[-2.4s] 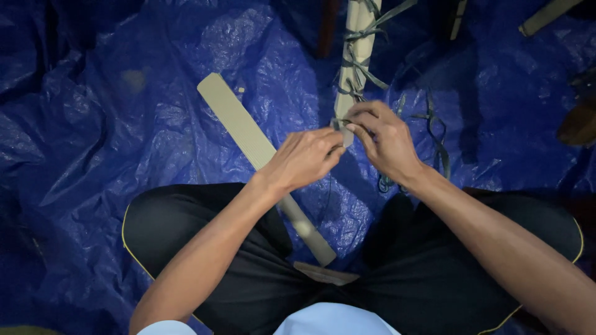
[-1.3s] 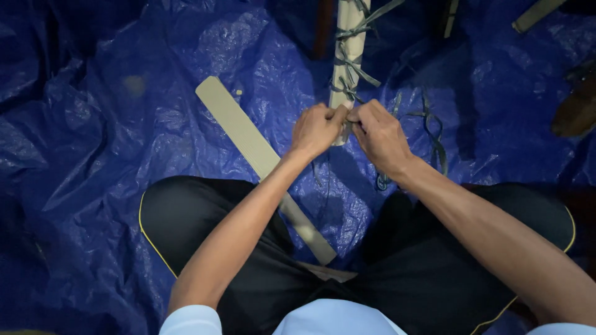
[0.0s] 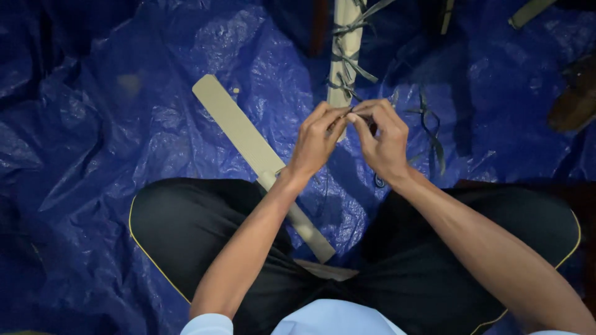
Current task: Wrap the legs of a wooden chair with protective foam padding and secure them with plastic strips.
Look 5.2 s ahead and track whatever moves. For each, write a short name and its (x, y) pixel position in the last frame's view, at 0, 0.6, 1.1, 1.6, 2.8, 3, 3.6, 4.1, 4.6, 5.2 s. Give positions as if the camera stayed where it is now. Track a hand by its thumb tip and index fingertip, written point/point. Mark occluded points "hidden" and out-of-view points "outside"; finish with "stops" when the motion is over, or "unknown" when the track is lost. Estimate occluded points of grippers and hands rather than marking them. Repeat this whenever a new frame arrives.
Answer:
long gray plastic strip: hidden hidden hidden (313, 176) (313, 176) (313, 176) (313, 176) (313, 176) (321, 184) (328, 192)
left hand: (346, 120)/(349, 108) (327, 105)/(330, 100) (348, 121)/(351, 113) (334, 118)/(338, 110) (340, 113)/(345, 107) (340, 115)/(338, 107) (329, 113)/(325, 105) (308, 143)/(307, 136) (324, 161)/(319, 144) (317, 174)/(315, 176)
right hand: (352, 115)/(357, 114) (357, 113)/(352, 109) (345, 124)/(340, 112) (343, 119)/(339, 114) (355, 121)/(355, 114) (351, 121)/(354, 116) (355, 130)/(361, 129) (417, 129)/(425, 113) (467, 132)/(476, 124) (465, 136)/(472, 129)

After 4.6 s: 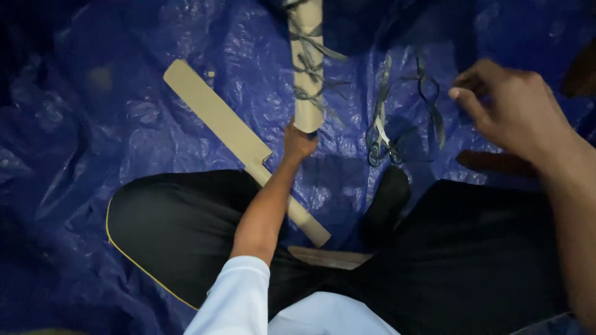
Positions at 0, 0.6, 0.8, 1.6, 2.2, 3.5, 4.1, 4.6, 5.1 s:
wooden chair with padded legs: (305, 33) (305, 33) (305, 33) (305, 33) (305, 33) (305, 33) outside (302, 4) (302, 4)
bunch of gray plastic strips: (419, 93) (419, 93) (419, 93) (419, 93) (419, 93) (419, 93) (419, 93) (423, 71) (396, 84)
long gray plastic strip: (306, 167) (317, 173) (313, 168) (378, 179) (399, 147) (453, 44) (435, 74) hidden hidden
left hand: (316, 138)/(309, 121) (310, 154)/(308, 155) (318, 171)/(310, 170) (380, 158)/(374, 157) (410, 168)/(401, 161) (363, 100)/(347, 81) (331, 36)/(287, 2) (286, 55)/(263, 25) (280, 95)/(265, 88)
right hand: (455, 93)/(467, 81) (453, 98)/(462, 88) (449, 97)/(458, 86) (416, 118)/(425, 113) (395, 121)/(394, 105) (421, 74)/(422, 85) (436, 86)/(440, 81) (416, 96)/(447, 84) (376, 99)/(391, 94)

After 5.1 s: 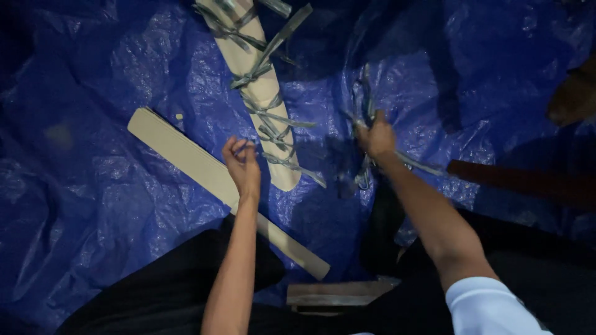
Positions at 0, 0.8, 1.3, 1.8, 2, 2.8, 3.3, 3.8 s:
wooden chair with padded legs: (253, 70) (221, 63) (225, 48) (226, 41) (229, 40) (199, 28) outside outside
green-handled scissors: (366, 170) (365, 191) (357, 155) (357, 155) (357, 155) (355, 77) (366, 97) outside
bunch of gray plastic strips: (374, 126) (437, 156) (522, 185) outside outside (377, 96) (457, 162) outside
left hand: (251, 145)/(234, 138) (251, 120)/(226, 99) (262, 113)/(234, 101) (260, 102)/(232, 91) (264, 100)/(235, 87) (259, 91)/(233, 83) (260, 72)/(230, 52) (267, 77)/(233, 53)
right hand: (359, 123)/(376, 115) (435, 94)/(442, 82) unknown

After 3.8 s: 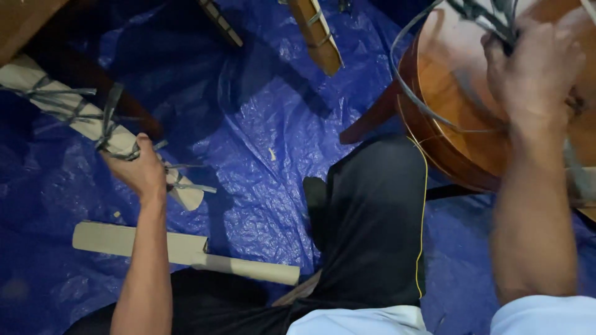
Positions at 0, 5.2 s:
wooden chair with padded legs: (70, 104) (166, 146)
left hand: (141, 135)/(113, 132) (220, 250)/(204, 250)
right hand: (494, 43)/(508, 37) (227, 126)/(211, 110)

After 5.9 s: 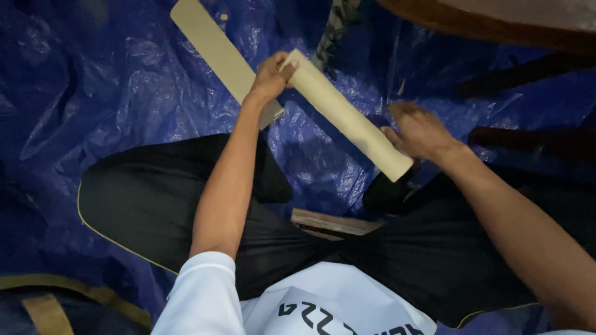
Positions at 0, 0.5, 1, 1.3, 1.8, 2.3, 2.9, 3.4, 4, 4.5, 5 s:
large corrugated padding sheet: (223, 59) (223, 59) (224, 62) (235, 66) (216, 92) (330, 42) (374, 69) (411, 75) (427, 84) (525, 130) (563, 62)
narrow curled padding piece: (346, 115) (342, 98) (296, 52) (345, 115) stops
left hand: (297, 64)/(298, 65) (293, 46)/(294, 44) (272, 100)/(262, 99) (270, 98)/(262, 102) (310, 106)/(307, 93) (384, 131)/(392, 122) (369, 94)/(364, 83) (392, 150)/(393, 145) (334, 128)/(332, 115) (411, 56)/outside outside
right hand: (384, 131)/(392, 108) (388, 123)/(391, 124) (343, 94)/(347, 86) (339, 114)/(339, 112) (332, 92)/(341, 77) (419, 113)/(418, 95) (424, 167)/(436, 140) (424, 153)/(450, 79) (474, 93)/(457, 84) (507, 76)/(528, 79) outside

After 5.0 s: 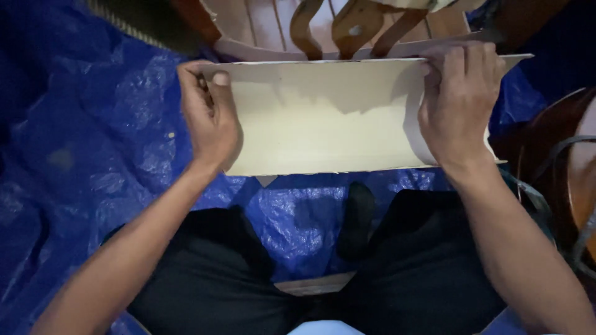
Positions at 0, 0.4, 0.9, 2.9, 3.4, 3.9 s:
large corrugated padding sheet: (335, 116) (333, 112) (331, 108) (381, 124) (359, 120) (140, 115)
left hand: (223, 75)/(216, 74) (219, 72)/(214, 76) (210, 71)/(200, 65) (329, 119)/(323, 112) (289, 135)/(284, 126) (147, 148)/(142, 135)
right hand: (435, 75)/(436, 65) (421, 68)/(430, 51) (428, 68)/(454, 49) outside unknown

